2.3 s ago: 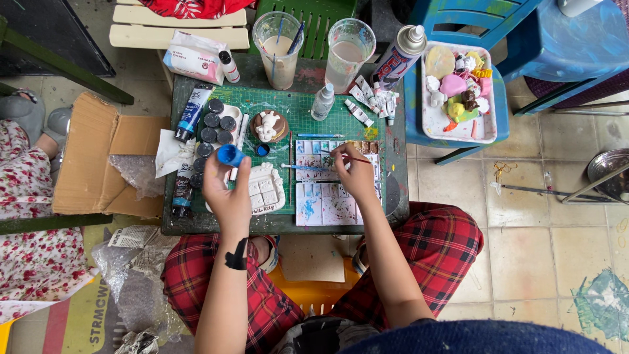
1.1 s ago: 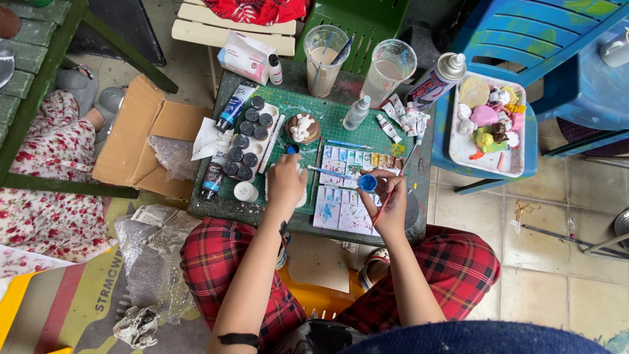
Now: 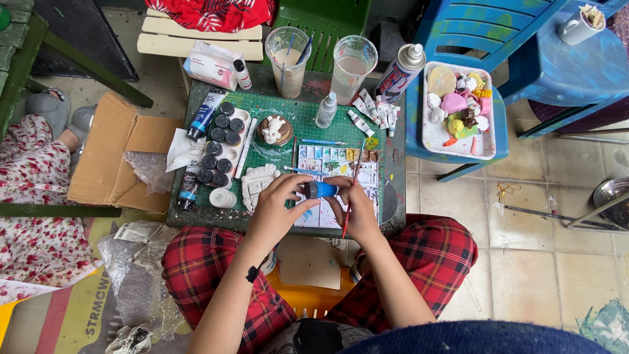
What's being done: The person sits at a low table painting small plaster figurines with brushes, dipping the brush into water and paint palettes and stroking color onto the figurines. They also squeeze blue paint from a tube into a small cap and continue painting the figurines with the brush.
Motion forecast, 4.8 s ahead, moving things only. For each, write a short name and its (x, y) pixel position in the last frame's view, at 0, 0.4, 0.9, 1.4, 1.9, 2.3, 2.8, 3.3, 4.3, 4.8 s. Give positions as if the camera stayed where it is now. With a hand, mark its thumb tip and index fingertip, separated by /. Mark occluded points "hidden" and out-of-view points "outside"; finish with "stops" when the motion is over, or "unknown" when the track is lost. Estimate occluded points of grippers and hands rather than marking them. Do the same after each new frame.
small blue paint jar: (325, 190) (317, 197) (314, 203) (315, 209) (307, 203) (311, 203) (303, 221) (201, 195) hidden hidden
black jar lid with blue paint inside: (309, 190) (299, 195) (298, 200) (296, 207) (297, 202) (298, 198) (290, 221) (194, 203) hidden hidden
red-handled paintbrush: (352, 192) (346, 198) (335, 203) (332, 203) (326, 197) (330, 202) (320, 212) (346, 194) (356, 184) (361, 187)
large blue acrylic paint tube: (206, 112) (206, 112) (206, 112) (206, 112) (206, 112) (206, 112) (206, 112) (206, 112) (212, 106) (328, 180)
left hand: (319, 202)/(312, 176) (308, 194)/(301, 195) (304, 204)/(300, 191) (309, 202)/(292, 205) (297, 189)/(292, 206) (299, 206)/(296, 181) (298, 232)/(300, 215) (209, 201)/(193, 185) (216, 120)/(200, 118) (307, 203)/(300, 179)
right hand: (326, 197)/(347, 199) (318, 206)/(340, 208) (312, 213)/(329, 208) (309, 220)/(325, 210) (308, 214)/(316, 204) (307, 215)/(324, 205) (305, 231)/(318, 222) (327, 201)/(340, 201) (338, 188)/(340, 189) (349, 179)/(342, 174)

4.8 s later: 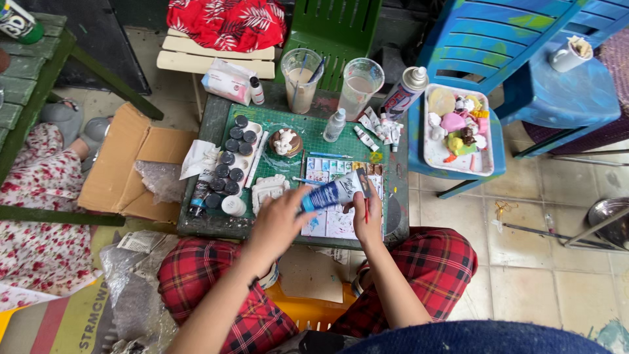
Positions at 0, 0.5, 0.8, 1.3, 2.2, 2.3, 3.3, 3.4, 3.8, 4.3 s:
red-handled paintbrush: (366, 200) (398, 192) (393, 187) (384, 202) (417, 189) (414, 190) (367, 218) (361, 216) (359, 215) (364, 213)
large blue acrylic paint tube: (334, 192) (366, 185) (361, 182) (349, 198) (384, 169) (382, 170) (282, 149) stops
dark paint tube cap: hidden (328, 206) (327, 200) (313, 215) (264, 162) stops
left hand: (313, 215)/(307, 191) (336, 218)/(331, 204) (323, 203)/(326, 194) (313, 203)/(308, 228) (270, 168)/(258, 154) (271, 167)/(255, 152) (284, 154)/(298, 152) (287, 155)/(300, 154) (292, 157)/(300, 153) (297, 157)/(303, 155)
right hand: (354, 192)/(347, 187) (383, 176)/(375, 177) (378, 171)/(370, 171) (373, 190)/(363, 183) (410, 164)/(397, 164) (408, 164)/(394, 164) (359, 207)/(359, 205) (353, 211)/(355, 209) (354, 208)/(353, 206) (358, 200)/(353, 201)

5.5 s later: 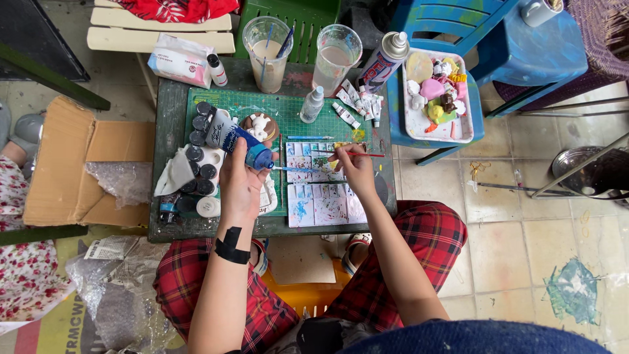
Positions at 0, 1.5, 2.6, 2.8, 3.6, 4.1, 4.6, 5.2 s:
red-handled paintbrush: (352, 153) (354, 180) (369, 187) (372, 168) (344, 162) stops
large blue acrylic paint tube: (239, 141) (239, 139) (222, 144) (274, 109) (269, 98) (263, 96) stops
left hand: (238, 143)/(251, 134) (250, 142)/(252, 130) (258, 142)/(256, 127) (290, 128)/(291, 108) (294, 90)/(289, 109) (282, 85)/(278, 114) stops
right hand: (339, 149)/(337, 152) (347, 175)/(345, 174) (361, 180)/(359, 180) (362, 162)/(359, 160) (334, 156)/(332, 157) (332, 155)/(330, 156) stops

